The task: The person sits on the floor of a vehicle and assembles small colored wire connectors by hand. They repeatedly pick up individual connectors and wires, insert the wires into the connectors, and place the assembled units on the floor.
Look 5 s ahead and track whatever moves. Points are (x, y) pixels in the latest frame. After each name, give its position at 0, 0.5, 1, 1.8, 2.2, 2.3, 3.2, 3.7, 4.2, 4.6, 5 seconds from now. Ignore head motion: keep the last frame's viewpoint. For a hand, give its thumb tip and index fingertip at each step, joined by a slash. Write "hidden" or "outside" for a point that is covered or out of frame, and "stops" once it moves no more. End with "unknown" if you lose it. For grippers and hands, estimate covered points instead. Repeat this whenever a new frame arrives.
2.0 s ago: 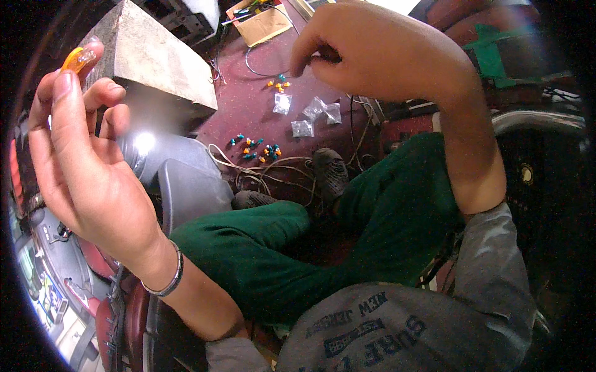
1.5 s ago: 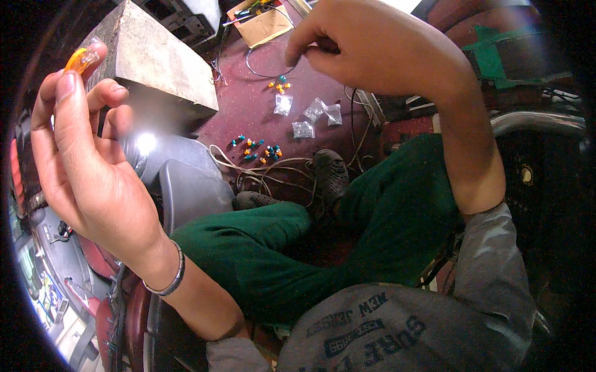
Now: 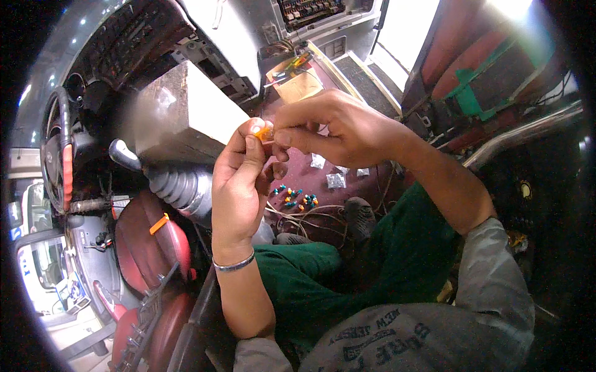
small orange connector: (264, 134) (264, 131) (249, 126) (193, 126) (211, 119) (212, 119) (198, 117) (188, 116) (188, 118) (191, 119) (205, 128)
left hand: (246, 134)/(266, 122) (255, 131)/(265, 120) (234, 130)/(253, 116) (200, 131)/(194, 117) (218, 128)/(209, 113) (220, 128)/(210, 114) (201, 130)/(193, 117) (178, 129)/(185, 112) (179, 129)/(190, 117) (181, 124)/(198, 118) (187, 123)/(209, 130)
right hand: (285, 141)/(280, 140) (280, 143)/(278, 134) (283, 132)/(292, 132) (296, 227)/(297, 227) (294, 230)/(294, 230) (294, 230)/(294, 230) (305, 205)/(300, 201) (349, 173)/(352, 170) (350, 160)/(358, 152) (342, 167)/(346, 164) (344, 169)/(345, 162)

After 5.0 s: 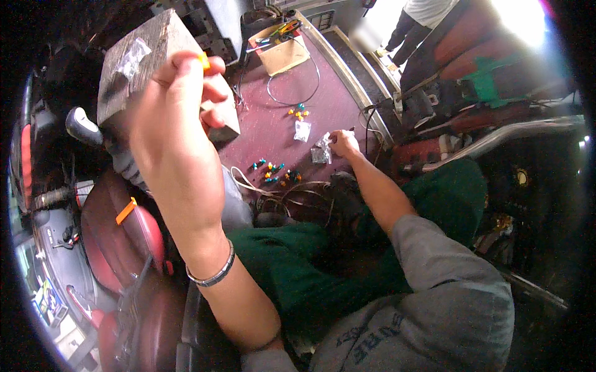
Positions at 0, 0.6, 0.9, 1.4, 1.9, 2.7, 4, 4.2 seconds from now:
small clear plastic bag of parts: (324, 143) (335, 22) hidden hidden hidden hidden (324, 34) (300, 59)
left hand: (178, 52)/(209, 66) (253, 76)/(238, 98) (272, 64)/(255, 88) (277, 67)/(242, 100) (279, 71)/(247, 99) (276, 71)/(263, 92) (283, 60)/(263, 100) (260, 61)/(260, 90)
right hand: (328, 143)/(330, 136) (279, 60)/(283, 56) (307, 74)/(313, 66) (342, 76)/(323, 71) (334, 68)/(312, 50) (330, 55)/(320, 47) (300, 63)/(299, 68) (299, 54)/(301, 55)

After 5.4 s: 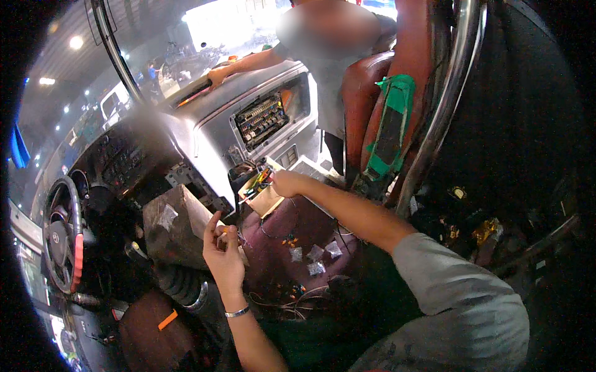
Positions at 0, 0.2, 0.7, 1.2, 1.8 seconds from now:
small orange connector: hidden (221, 229) (240, 228) (249, 229) (243, 219)
left hand: (226, 230)/(216, 218) (226, 230)/(217, 226) (237, 230)/(238, 222) (249, 231)/(241, 223) (244, 227)/(239, 223)
right hand: (269, 191)/(268, 191) (256, 201)/(250, 202) (259, 213)/(253, 218) (258, 230)/(253, 222) (249, 222)/(254, 216)

